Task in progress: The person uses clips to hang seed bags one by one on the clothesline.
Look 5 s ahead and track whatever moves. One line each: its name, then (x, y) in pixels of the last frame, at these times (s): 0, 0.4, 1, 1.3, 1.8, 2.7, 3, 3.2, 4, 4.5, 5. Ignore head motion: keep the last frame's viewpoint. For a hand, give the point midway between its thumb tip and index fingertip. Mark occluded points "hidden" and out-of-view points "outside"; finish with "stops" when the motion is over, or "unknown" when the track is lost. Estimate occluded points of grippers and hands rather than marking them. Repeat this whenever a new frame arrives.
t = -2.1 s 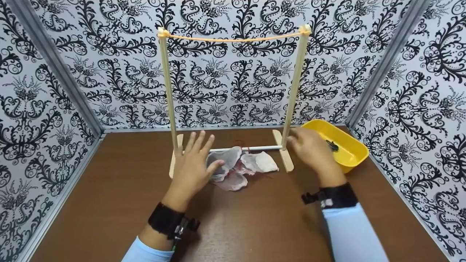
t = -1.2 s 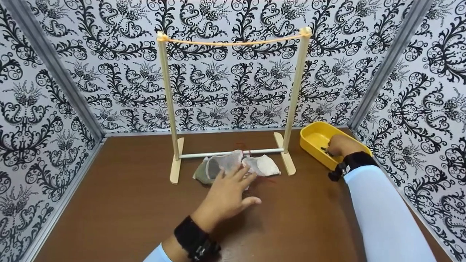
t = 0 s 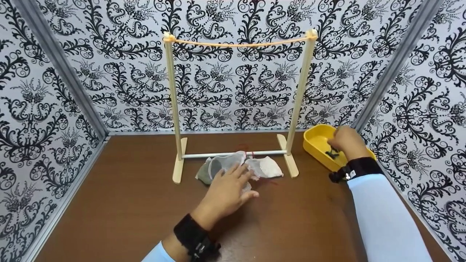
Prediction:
mesh bag of dark gray seeds: (224, 163) (224, 163) (224, 163) (224, 163) (224, 163) (220, 170) (230, 160) (249, 141) (289, 72) (281, 69) (282, 70)
dark green clip: hidden (297, 131) (231, 153) (230, 156) (224, 158) (216, 158) (213, 156) (214, 151) (266, 41) (277, 45) (278, 47)
left hand: (257, 183) (227, 153) (222, 151) (227, 158) (223, 161) (212, 155) (210, 153) (211, 147) (260, 38) (270, 40) (276, 48)
right hand: (332, 144) (292, 131) (231, 155) (230, 159) (233, 157) (243, 161) (245, 148) (259, 129) (300, 55) (295, 49) (296, 52)

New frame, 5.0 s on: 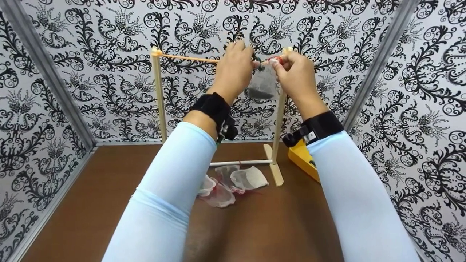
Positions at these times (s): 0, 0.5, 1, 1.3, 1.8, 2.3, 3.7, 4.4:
mesh bag of dark gray seeds: (262, 83) (262, 93) (258, 100) stops
dark green clip: (258, 63) (257, 78) stops
dark green clip: (313, 163) (313, 163) (313, 163) (313, 163) (313, 163) hidden (284, 140) (287, 139)
left hand: (258, 63) (234, 94) (172, 168) (170, 184) stops
right hand: (275, 67) (274, 74) (274, 88) (276, 96) (312, 142) unknown

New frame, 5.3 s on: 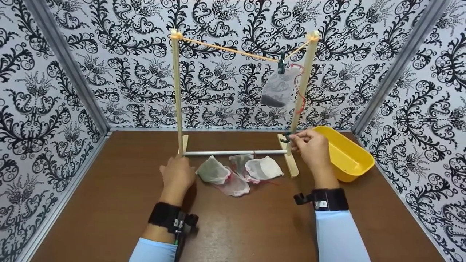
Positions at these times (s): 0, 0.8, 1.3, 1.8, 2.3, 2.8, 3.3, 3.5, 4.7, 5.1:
mesh bag of white seeds: (264, 168) (264, 168) (264, 168) (264, 168) (264, 168) (254, 171) (254, 168) (258, 156) (262, 84) (263, 83)
dark green clip: (287, 138) (271, 139) (243, 153) (237, 150) (235, 148) (227, 153) (224, 153) (222, 152) (250, 50) (257, 56)
left hand: (193, 168) (234, 165) (247, 154) (240, 152) (241, 151) (228, 149) (225, 149) (223, 148) (249, 41) (257, 46)
right hand: (293, 139) (273, 143) (248, 156) (244, 153) (243, 158) (255, 171) (258, 174) (260, 163) (271, 67) (273, 65)

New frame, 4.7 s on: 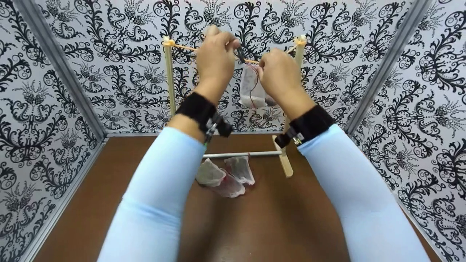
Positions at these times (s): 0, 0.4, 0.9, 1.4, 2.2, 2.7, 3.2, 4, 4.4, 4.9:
mesh bag of white seeds: (252, 87) (255, 86) (257, 87) (255, 90) (242, 98) stops
dark green clip: (240, 55) (247, 61) (252, 65) (251, 75) stops
dark green clip: hidden hidden hidden hidden hidden hidden hidden (316, 140) (269, 146) (232, 156)
left hand: (239, 46) (247, 51) (251, 56) (233, 90) (216, 152) (245, 167) (264, 184) (247, 170) (227, 157) (230, 159)
right hand: (261, 71) (263, 68) (261, 68) (261, 73) (287, 92) (327, 123) unknown

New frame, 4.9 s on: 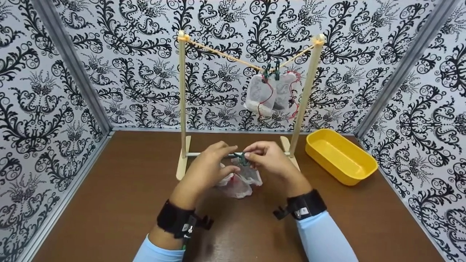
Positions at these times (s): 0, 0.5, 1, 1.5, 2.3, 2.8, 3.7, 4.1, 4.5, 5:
mesh bag of dark brown seeds: (250, 173) (250, 173) (250, 173) (248, 170) (245, 163) (246, 161) (248, 97) (248, 90) (245, 89) (242, 96)
dark green clip: (241, 156) (240, 157) (237, 157) (229, 154) (225, 152) (222, 151) (227, 74) (239, 58) (241, 66) (241, 70)
left hand: (240, 160) (239, 162) (232, 159) (223, 155) (217, 153) (216, 152) (218, 79) (230, 54) (232, 60) (237, 70)
right hand: (246, 156) (246, 156) (250, 157) (257, 181) (255, 168) (257, 149) (258, 80) (255, 71) (254, 70) (252, 78)

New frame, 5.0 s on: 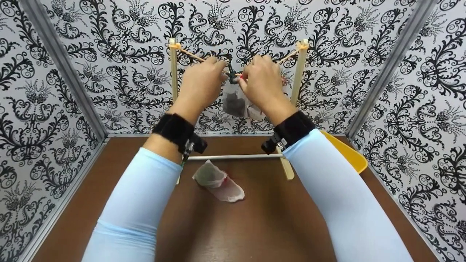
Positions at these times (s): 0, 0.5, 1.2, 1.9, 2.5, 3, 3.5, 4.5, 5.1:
dark green clip: hidden hidden hidden hidden hidden hidden (308, 148) (239, 171) (221, 161)
left hand: (226, 75) (213, 112) (182, 170) (178, 174) (178, 175) (179, 175) (204, 160) (237, 173) (214, 162)
right hand: (241, 82) (244, 87) (333, 95) (328, 166) (340, 171) (333, 165) (307, 142) (239, 179) (234, 177)

